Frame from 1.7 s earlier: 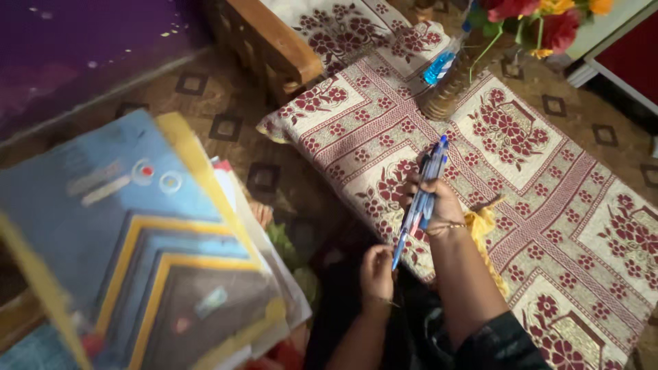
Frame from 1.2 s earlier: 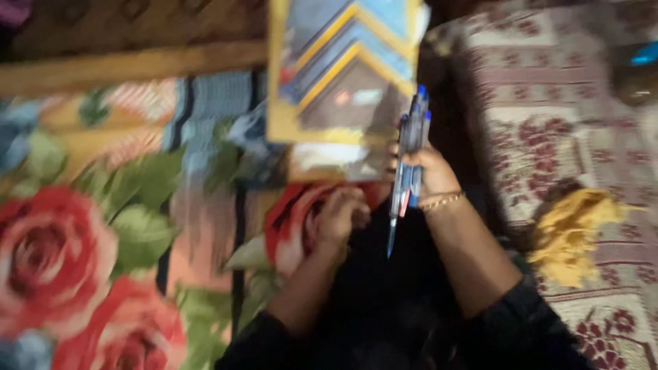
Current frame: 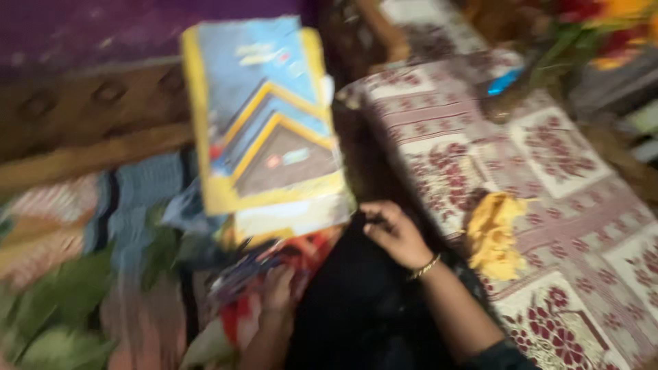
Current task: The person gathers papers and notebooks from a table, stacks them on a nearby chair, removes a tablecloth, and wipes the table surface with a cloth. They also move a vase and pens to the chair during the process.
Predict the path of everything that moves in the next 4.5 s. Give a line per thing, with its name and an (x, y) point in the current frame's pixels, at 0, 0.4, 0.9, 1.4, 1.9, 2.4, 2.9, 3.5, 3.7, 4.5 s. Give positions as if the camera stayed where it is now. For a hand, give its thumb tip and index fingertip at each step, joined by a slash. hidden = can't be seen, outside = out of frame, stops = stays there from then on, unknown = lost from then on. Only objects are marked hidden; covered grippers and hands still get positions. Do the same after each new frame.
gold vase with flowers: (519, 92) (519, 92) (519, 92) (526, 90) (519, 98) (564, 121) (531, 145) (537, 138) (532, 145) (486, 201)
left hand: (288, 268)/(288, 268) (403, 239)/(372, 208) (466, 200)/(453, 176) (473, 199)/(463, 178) (467, 213)/(452, 193) (440, 173)/(437, 157) (534, 165)/(512, 112) (553, 145)/(544, 95) (550, 141)/(540, 94) (514, 188)/(513, 137)
right hand: (368, 232)/(366, 211) (460, 224)/(462, 210) (527, 133)/(545, 129) (529, 77)/(579, 74) (525, 88)/(553, 74) (610, 108)/(568, 90) (532, 131)/(592, 104) (526, 196)/(583, 148) (515, 205)/(564, 161) (473, 224)/(509, 172)

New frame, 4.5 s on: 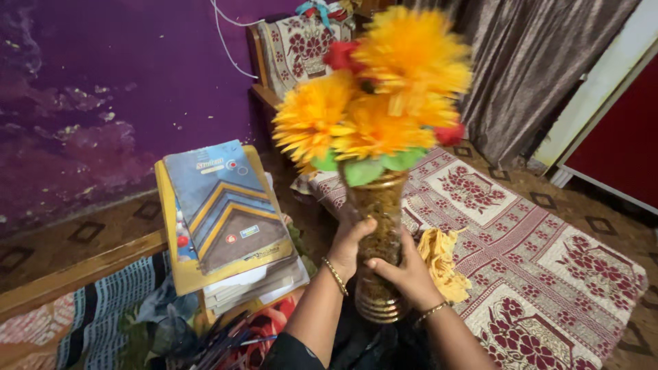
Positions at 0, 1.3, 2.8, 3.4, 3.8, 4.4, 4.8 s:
gold vase with flowers: (377, 242) (75, 278) (118, 306) (77, 290) (110, 307) (111, 320) (111, 320)
left hand: (373, 223)/(373, 193) (108, 269)/(55, 272) (130, 274)/(105, 258) (90, 305)/(68, 290) (127, 314)/(103, 301) (244, 256)/(232, 244) (390, 248)/(383, 240)
right hand: (372, 261)/(392, 218) (343, 258)/(343, 242) (343, 279)/(341, 273) (349, 283)/(346, 275) (349, 286)/(347, 279) (383, 269)/(381, 261) (416, 210)/(417, 207)

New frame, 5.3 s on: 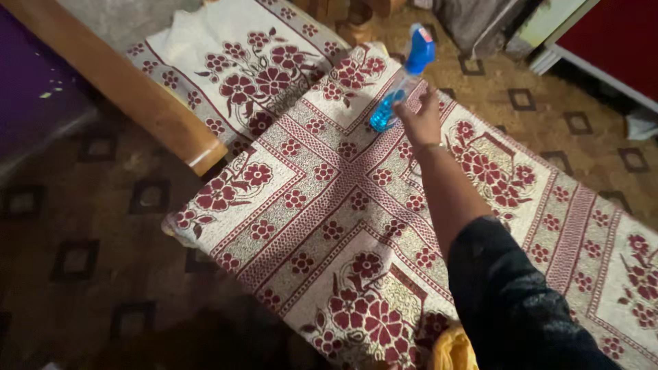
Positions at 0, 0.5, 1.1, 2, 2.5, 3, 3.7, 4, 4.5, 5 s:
blue spray bottle: (399, 90) (410, 135) outside outside outside stops
yellow cleaning cloth: (452, 351) (452, 351) (452, 351) (452, 351) outside outside hidden hidden hidden hidden
red and white floral tablecloth: (411, 226) (411, 226) (411, 226) (411, 226) (411, 226) (411, 226) (474, 271) (477, 265) (489, 292) (459, 337)
left hand: (389, 341)/(367, 324) (401, 348)/(368, 326) outside outside outside outside outside outside outside outside
right hand: (397, 104)/(432, 82) (404, 144)/(419, 127) outside outside outside outside outside outside outside outside

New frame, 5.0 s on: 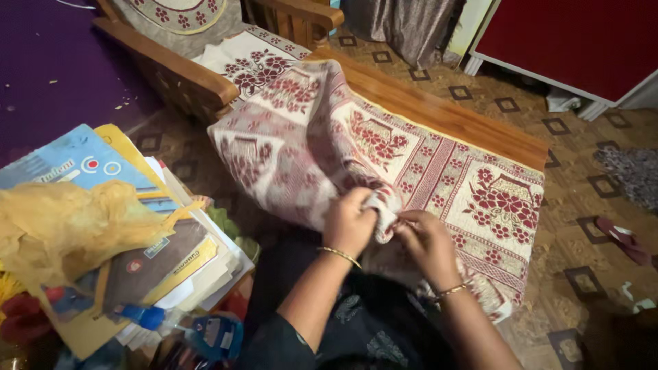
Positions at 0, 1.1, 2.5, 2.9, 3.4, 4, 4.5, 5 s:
yellow cleaning cloth: (77, 226) (77, 226) (77, 226) (77, 226) (77, 226) (77, 226) (74, 230) (250, 182)
red and white floral tablecloth: (375, 180) (386, 216) (375, 234) (394, 208) (386, 202) (279, 156) (71, 122) (66, 182)
left hand: (371, 207)/(372, 195) (380, 240)/(380, 243) (304, 219)/(317, 209) (343, 201)/(350, 192) (380, 237)/(353, 204) (164, 124)/(133, 126) outside outside
right hand: (398, 231)/(403, 218) (400, 216)/(448, 166) (456, 229)/(439, 210) (386, 259)/(387, 235) (436, 196)/(398, 190) (403, 205)/(414, 175) (124, 257)/(111, 237) (288, 152)/(294, 143)

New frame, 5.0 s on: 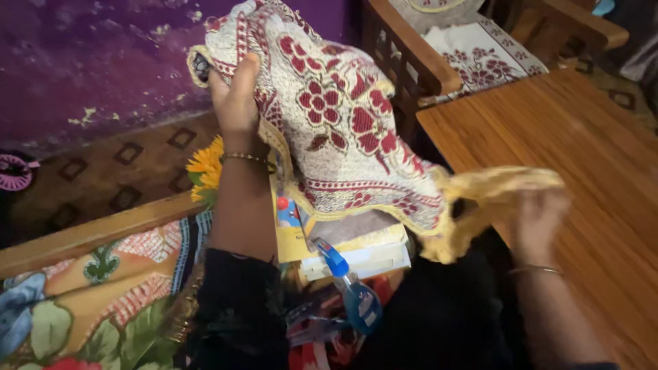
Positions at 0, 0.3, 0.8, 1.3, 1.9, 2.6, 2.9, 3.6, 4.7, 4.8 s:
yellow cleaning cloth: (483, 200) (597, 224) (643, 252) stops
red and white floral tablecloth: (324, 118) (322, 136) (334, 150) (328, 159) (308, 136) (339, 164) (332, 156) (332, 166) (322, 163) (324, 166)
left hand: (249, 54)/(212, 62) (293, 111)/(249, 109) (331, 186)/(275, 168) (463, 272)/(474, 245) (324, 166)/(327, 135) (514, 280)/(517, 253) (453, 240)/(460, 237) (470, 272)/(475, 253) (459, 262)/(456, 266) (455, 255)/(454, 259)
right hand: (525, 184)/(530, 176) outside (515, 278)/(521, 264) (452, 253)/(462, 219) (482, 258)/(472, 262) (610, 286)/(591, 296) (592, 293)/(586, 305) (635, 275)/(610, 278) (483, 237)/(480, 249) (487, 238)/(483, 250)

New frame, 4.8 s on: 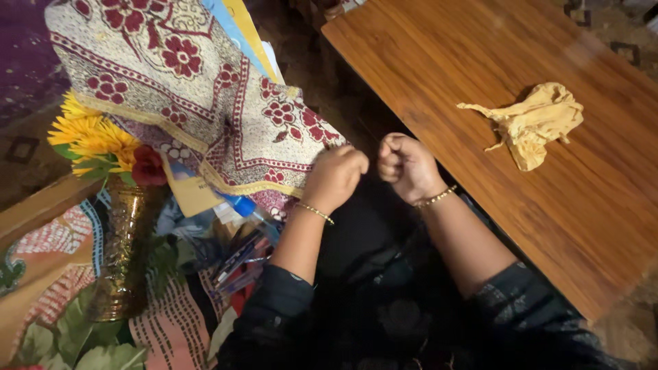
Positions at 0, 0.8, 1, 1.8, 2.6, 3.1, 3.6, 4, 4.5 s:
blue spray bottle: (263, 220) (263, 220) (270, 226) (475, 191) (586, 267) (563, 287) (368, 228) (189, 292) hidden
left hand: (363, 164)/(363, 168) (300, 198)/(265, 185) (287, 220)/(239, 212) (443, 236)/(443, 199) (470, 280)/(468, 229) (492, 301)/(505, 235) (390, 245)/(379, 213) (225, 286)/(207, 274) (193, 293)/(179, 297)
right hand: (391, 141)/(389, 153) (417, 144)/(419, 138) (411, 167)/(407, 163) (450, 211)/(490, 146) (619, 224)/(632, 217) (545, 278)/(555, 255) (497, 229)/(477, 157) (440, 189)/(426, 154) (444, 174)/(435, 158)

